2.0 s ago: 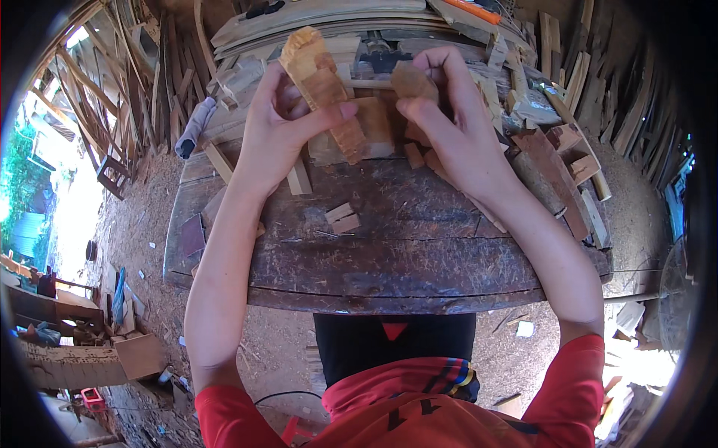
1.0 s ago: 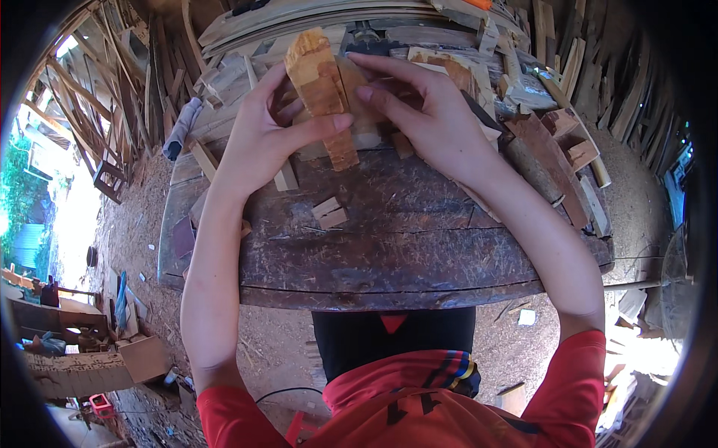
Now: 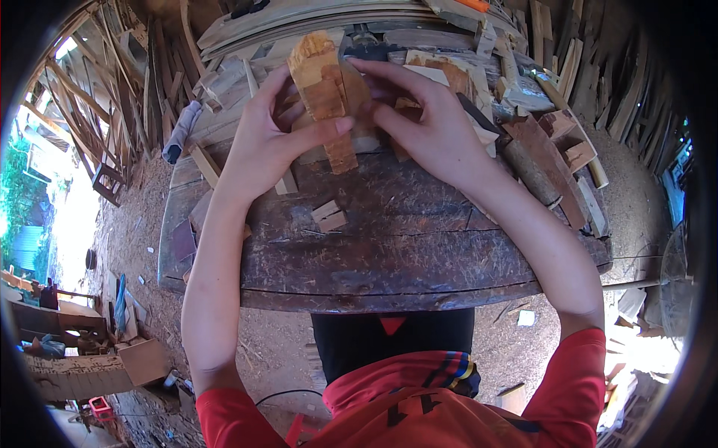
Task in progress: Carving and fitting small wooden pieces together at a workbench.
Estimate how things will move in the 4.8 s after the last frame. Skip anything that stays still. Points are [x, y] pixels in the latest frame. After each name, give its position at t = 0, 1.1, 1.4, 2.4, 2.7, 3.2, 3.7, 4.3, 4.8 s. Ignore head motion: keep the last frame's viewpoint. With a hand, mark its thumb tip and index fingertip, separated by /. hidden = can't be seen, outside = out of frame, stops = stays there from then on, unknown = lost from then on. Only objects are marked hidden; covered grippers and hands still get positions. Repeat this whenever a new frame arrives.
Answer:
large knotted yellow wood block: [315, 64] [319, 69] [328, 75] [376, 117] [380, 117] [378, 123] [385, 103] [318, 60] [324, 73]
curved orange-brown wood piece: [335, 132] [337, 133] [344, 135] hidden hidden hidden hidden [356, 134] [354, 157]
curved tan wood piece: [357, 94] [359, 98] [363, 97] [358, 80] [359, 83] [358, 91] [345, 82] [372, 130] [390, 165]
left hand: [351, 129]/[325, 67] [357, 131]/[326, 68] [356, 136]/[322, 66] [342, 141]/[347, 58] [348, 142]/[347, 55] [354, 141]/[351, 68] [374, 137]/[337, 57] [378, 127]/[329, 66] [375, 149]/[357, 75]
right hand: [377, 107]/[365, 65] [374, 134]/[364, 65] [378, 146]/[366, 52] [345, 155]/[376, 56] [351, 148]/[376, 61] [350, 165]/[362, 69] [361, 133]/[371, 51] [380, 103]/[369, 65] [399, 148]/[387, 103]

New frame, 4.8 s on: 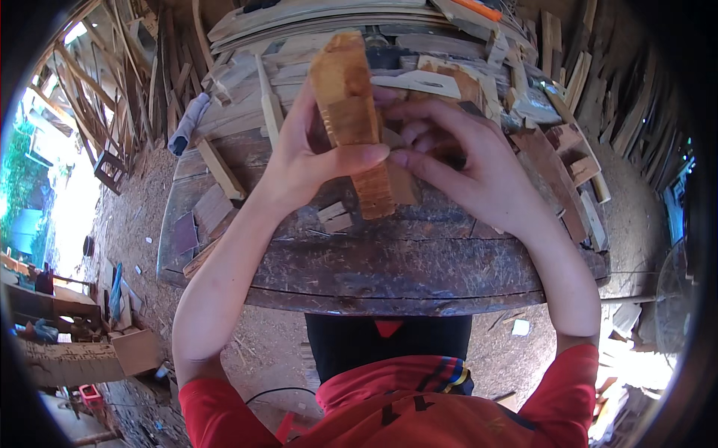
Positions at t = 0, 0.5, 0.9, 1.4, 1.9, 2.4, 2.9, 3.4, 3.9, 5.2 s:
large knotted yellow wood block: [341, 74] [374, 91] [391, 108] [389, 110] [387, 109] [395, 120] [402, 146] [406, 148] [406, 150] [424, 129]
curved orange-brown wood piece: [366, 160] [379, 176] [389, 181] [384, 186] [385, 184] [393, 194] [400, 210] stops
curved tan wood piece: [401, 170] [409, 177] [413, 177] [414, 179] [412, 173] [430, 190] [434, 190] [434, 192] [436, 200] [436, 200]
left hand: [388, 153]/[373, 78] [400, 179]/[380, 92] [412, 190]/[390, 87] [400, 200]/[389, 94] [395, 201]/[384, 98] [410, 212]/[396, 103] [409, 223]/[399, 121] [405, 226]/[396, 117] [407, 231]/[391, 114] [407, 231]/[399, 129]
right hand: [410, 154]/[401, 109] [419, 145]/[406, 103] [417, 130]/[408, 76] [407, 139]/[406, 83] [432, 183]/[422, 90] [450, 206]/[454, 159] [448, 211]/[458, 168] [449, 212]/[459, 166] [438, 185]/[438, 132] [454, 150]/[453, 87]

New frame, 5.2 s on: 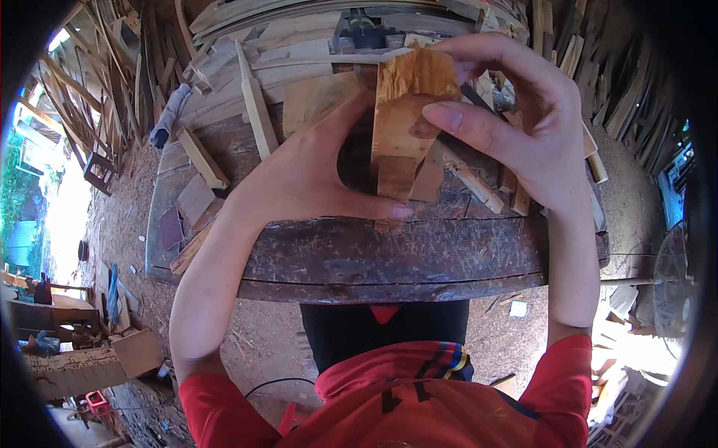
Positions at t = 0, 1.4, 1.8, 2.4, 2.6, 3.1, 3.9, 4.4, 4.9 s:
left hand: [397, 213]/[384, 105] [390, 212]/[381, 95] [391, 212]/[382, 97] [392, 215]/[383, 96] [394, 210]/[383, 89] [393, 211]/[386, 114] [394, 211]/[385, 114] [390, 210]/[387, 102] [391, 212]/[387, 112]
right hand: [444, 123]/[440, 56] [440, 121]/[434, 55] [443, 119]/[436, 54] [440, 117]/[434, 49] [440, 114]/[433, 45] [437, 127]/[433, 52] [453, 200]/[448, 148] [440, 189]/[444, 152] [442, 188]/[449, 152]

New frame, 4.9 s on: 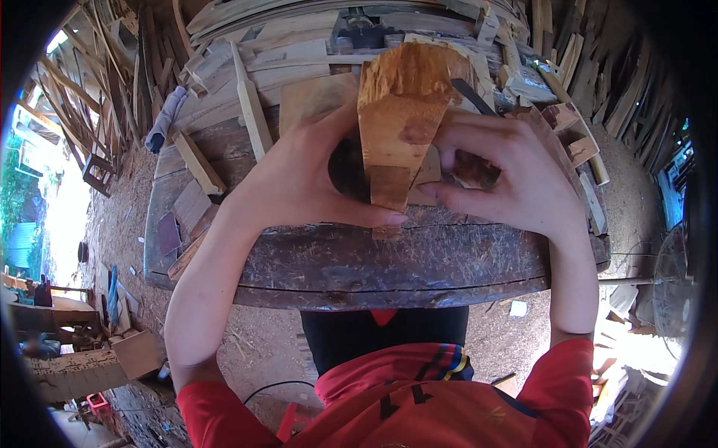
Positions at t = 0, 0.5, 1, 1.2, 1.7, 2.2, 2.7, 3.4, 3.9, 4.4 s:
large knotted yellow wood block: [402, 106] [392, 102] [346, 65] [319, 44] [230, 29] [232, 20] [369, 66] [398, 106] [408, 111] [410, 108]
curved orange-brown wood piece: [388, 199] [387, 200] [377, 196] [356, 178] [228, 80] [262, 91] [378, 186] [383, 198] [387, 198] [389, 196]
curved tan wood piece: [425, 179] [423, 174] [430, 176] [420, 161] [282, 17] [343, 50] [416, 173] [420, 174] [423, 174] [423, 184]
small brown wood piece: hidden hidden hidden hidden [360, 70] [377, 99] hidden hidden hidden hidden
left hand: [391, 218]/[387, 115] [393, 220]/[390, 124] [382, 221]/[390, 123] [347, 174]/[380, 103] [197, 54]/[279, 43] [208, 55]/[308, 44] [387, 206]/[376, 109] [385, 218]/[375, 111] [386, 222]/[376, 108] [390, 222]/[377, 130]
right hand: [444, 194]/[450, 156] [440, 194]/[446, 154] [430, 176]/[459, 150] [393, 129]/[444, 125] outside/[242, 23] [236, 1]/[316, 37] [421, 170]/[451, 153] [429, 188]/[443, 151] [426, 193]/[426, 127] [421, 172]/[430, 87]

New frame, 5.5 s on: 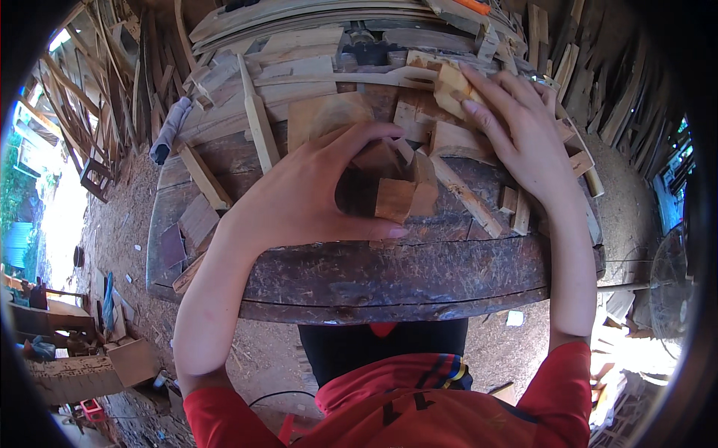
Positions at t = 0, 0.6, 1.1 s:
large knotted yellow wood block: [460, 94] [466, 108] [466, 108]
left hand: [391, 234]/[399, 132] [386, 185]/[383, 134] [369, 164]/[376, 142]
right hand: [481, 109]/[473, 73] [425, 206]/[411, 153] [424, 195]/[406, 151]

